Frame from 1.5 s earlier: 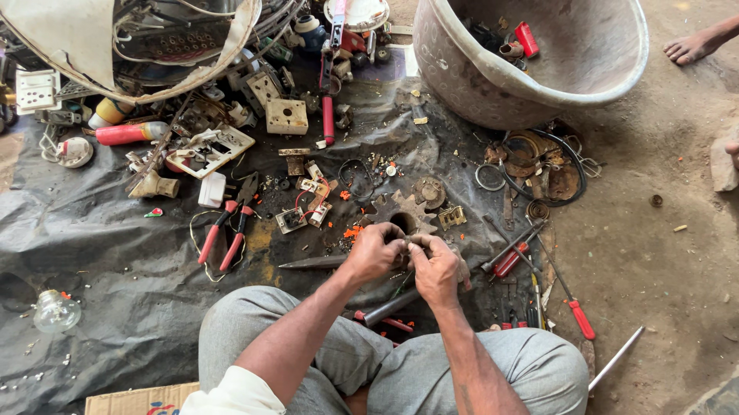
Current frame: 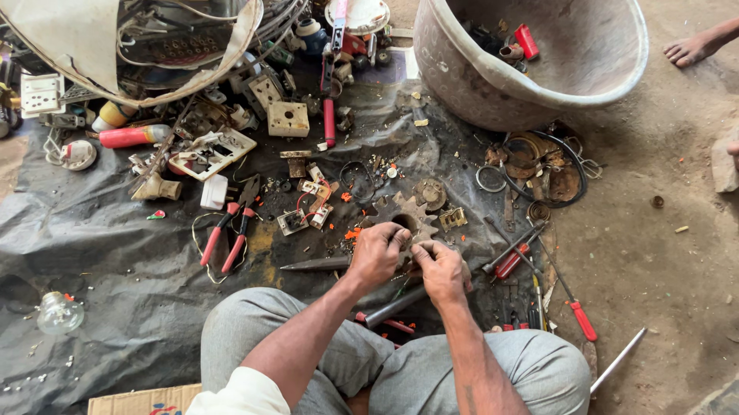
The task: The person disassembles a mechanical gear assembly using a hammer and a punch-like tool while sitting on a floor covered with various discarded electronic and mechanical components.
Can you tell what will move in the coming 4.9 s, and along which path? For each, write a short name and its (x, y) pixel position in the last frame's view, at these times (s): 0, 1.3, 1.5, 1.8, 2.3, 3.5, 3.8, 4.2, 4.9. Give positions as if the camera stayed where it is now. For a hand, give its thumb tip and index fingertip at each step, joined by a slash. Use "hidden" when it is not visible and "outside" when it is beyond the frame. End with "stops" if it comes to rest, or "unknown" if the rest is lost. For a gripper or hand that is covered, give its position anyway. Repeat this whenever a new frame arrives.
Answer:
small dark round fitting: (404, 241) (401, 241) (402, 244) (392, 231) (395, 223) (361, 203) (299, 182) (297, 181) (314, 202)
left hand: (405, 231)/(403, 232) (400, 227)/(396, 228) (402, 241)/(402, 238) (391, 221)/(397, 225) (387, 217)/(397, 218) (371, 202)/(370, 195) (310, 169)/(309, 166) (307, 166)/(305, 163) (328, 199)/(325, 192)
right hand: (413, 247)/(409, 248) (406, 243)/(404, 245) (414, 236)/(410, 240) (434, 232)/(429, 234) (497, 212)/(490, 213) (443, 192)/(444, 194) (305, 311)/(290, 298) (247, 281)/(241, 280) (453, 216)/(455, 199)

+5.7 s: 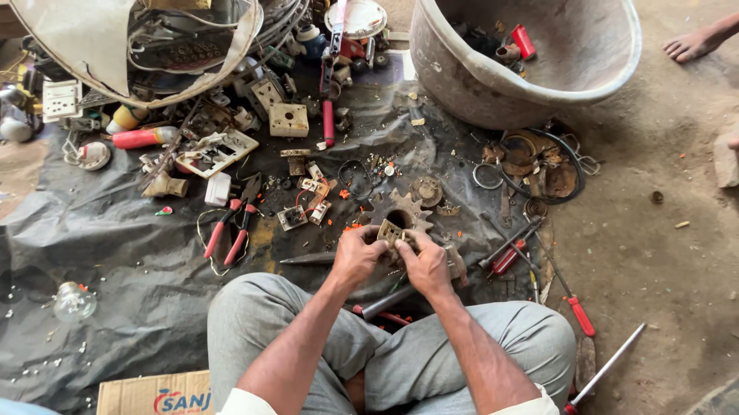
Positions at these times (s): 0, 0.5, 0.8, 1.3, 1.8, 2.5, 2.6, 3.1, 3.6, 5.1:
metal-handled hammer: (410, 292) (415, 289) (421, 289) (443, 271) (412, 236) (419, 230) (423, 230) (425, 224) (414, 226) (409, 280)
beige slotted socket block: (391, 233) (371, 218) (372, 218) (374, 219) (377, 220) (379, 217) (378, 218) (378, 208) (372, 209) (415, 238)
left hand: (386, 241)/(386, 231) (366, 214)/(362, 216) (369, 213)/(364, 216) (363, 209)/(360, 216) (368, 210)/(363, 217) (370, 206)/(364, 211) (369, 206)/(364, 212) (375, 208)/(369, 215) (368, 209)/(364, 215) (407, 246)/(404, 233)
right hand: (400, 244)/(403, 234) (419, 273)/(439, 273) (419, 263)/(449, 261) (434, 296)/(455, 263) (433, 259)/(428, 230) (430, 257)/(425, 226) (431, 255)/(437, 221) (429, 250)/(444, 215) (418, 255)/(432, 222) (424, 249)/(419, 243)

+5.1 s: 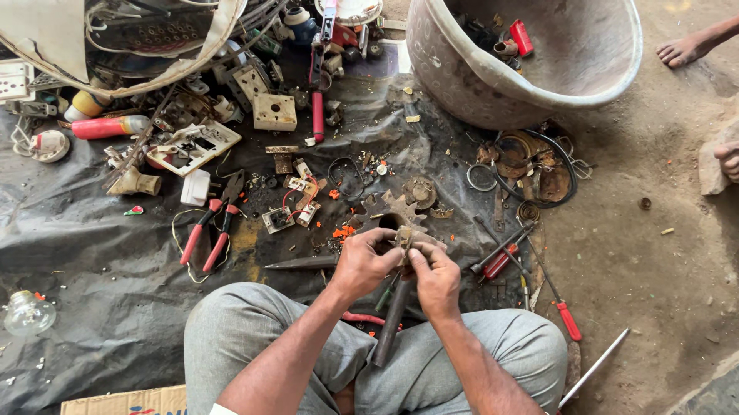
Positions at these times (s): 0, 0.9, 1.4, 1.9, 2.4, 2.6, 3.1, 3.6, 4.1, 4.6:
beige slotted socket block: (405, 239) (428, 188) (430, 193) (427, 196) (446, 176) (397, 223) hidden hidden hidden hidden
small switch piece with metal contacts and wire: hidden hidden hidden hidden hidden hidden hidden (423, 192) (395, 232) (386, 242)
left hand: (399, 248)/(395, 234) (396, 233)/(392, 229) (397, 233)/(393, 229) (397, 232)/(393, 228) (394, 224)/(391, 221) (379, 208)/(396, 209) (55, 307)/(49, 284) outside (387, 242)/(390, 231) (378, 236)/(382, 223)
right hand: (415, 251)/(410, 245) (432, 190)/(429, 185) (432, 194)/(434, 200) (428, 198)/(430, 201) (446, 176)/(451, 181) (432, 205)/(432, 199) (441, 209)/(438, 200) (432, 203)/(429, 195) (410, 240)/(409, 227) (395, 245)/(392, 232)

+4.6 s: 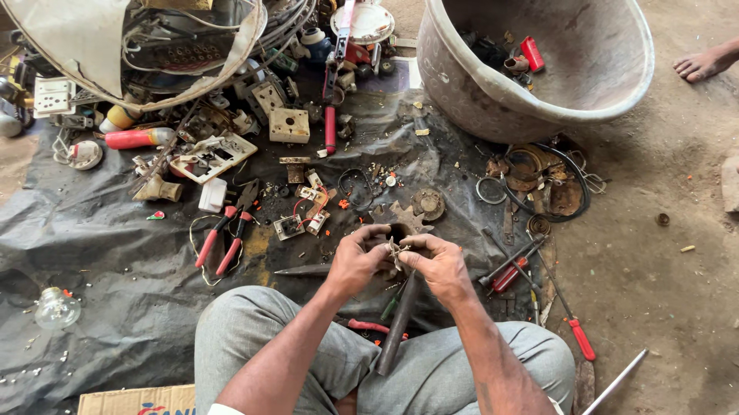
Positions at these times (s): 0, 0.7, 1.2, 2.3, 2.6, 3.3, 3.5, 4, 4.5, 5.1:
metal-handled hammer: (408, 300) (408, 300) (408, 298) (406, 261) (397, 261) (408, 258) (414, 271) (408, 272) (403, 265) (398, 261)
small switch piece with metal contacts and wire: (395, 252) (398, 245) (364, 244) (369, 242) stops
left hand: (387, 246)/(392, 234) (389, 242)/(392, 233) (362, 244)/(357, 244) (368, 243)/(363, 246) stops
right hand: (404, 255)/(401, 242) (408, 248)/(402, 236) (428, 257)/(434, 248) (403, 276)/(420, 251) (402, 278)/(414, 255) (409, 273)/(424, 252) (406, 272)/(418, 253) stops

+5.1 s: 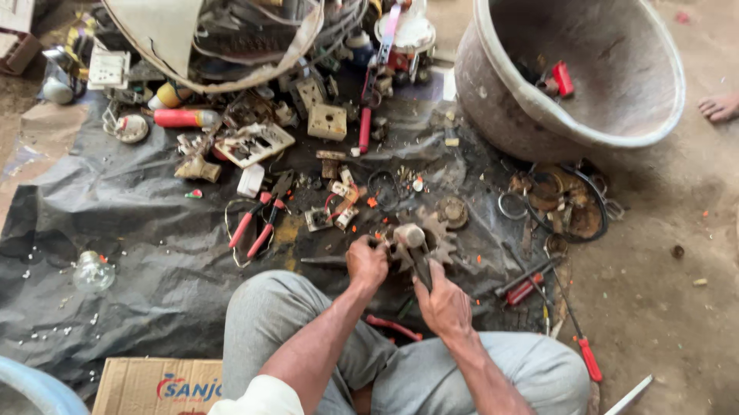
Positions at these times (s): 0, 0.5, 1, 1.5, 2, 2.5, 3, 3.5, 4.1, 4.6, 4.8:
metal-handled hammer: (420, 265) (448, 280) (445, 284) (438, 289) stops
small switch piece with metal contacts and wire: (386, 242) (384, 241) (350, 210) (365, 201) (364, 202) (364, 199) (343, 191) (339, 180) (338, 185) (358, 185) (368, 196)
left hand: (388, 243)/(382, 246) (384, 240)/(379, 241) (351, 205)/(350, 205) (362, 201)/(362, 202) (363, 201)/(363, 201) (361, 197)/(361, 200) (341, 188)/(342, 191) (331, 180)/(332, 182) (332, 185)/(332, 188) (352, 185)/(358, 183) (362, 195)/(371, 193)
right hand: (417, 276)/(431, 257) (438, 275)/(437, 275) (432, 280)/(453, 268) (404, 246)/(401, 241) (423, 241)/(419, 236) (415, 245)/(414, 244) outside (396, 230)/(397, 230) (387, 241)/(392, 243) (204, 407)/(167, 398) (257, 346)/(236, 337)

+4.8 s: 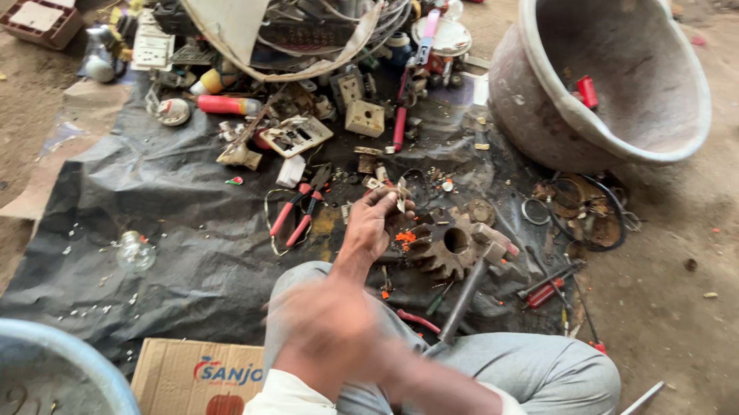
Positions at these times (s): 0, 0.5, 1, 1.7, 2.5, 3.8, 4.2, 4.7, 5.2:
metal-handled hammer: (471, 286) (471, 286) (471, 286) (471, 286) (455, 290) (466, 259) (474, 259) (481, 259) (464, 260)
small switch piece with metal contacts and wire: (398, 194) (444, 247) (433, 243) (435, 247) (431, 235) (419, 236) stops
left hand: (393, 193)/(401, 191) (440, 242)/(442, 245) (426, 237)/(430, 239) (429, 241)/(428, 245) (426, 243)/(428, 237) (415, 239)/(418, 223) (417, 240)/(408, 225) (416, 239)/(403, 226) (414, 235)/(401, 223)
right hand: (300, 334)/(283, 324) (447, 254)/(452, 244) (434, 260)/(449, 228) (427, 262)/(445, 234) (454, 281)/(470, 279) (453, 291)/(474, 270) (459, 291)/(482, 262) (462, 285)/(486, 259) (452, 290)/(469, 263)

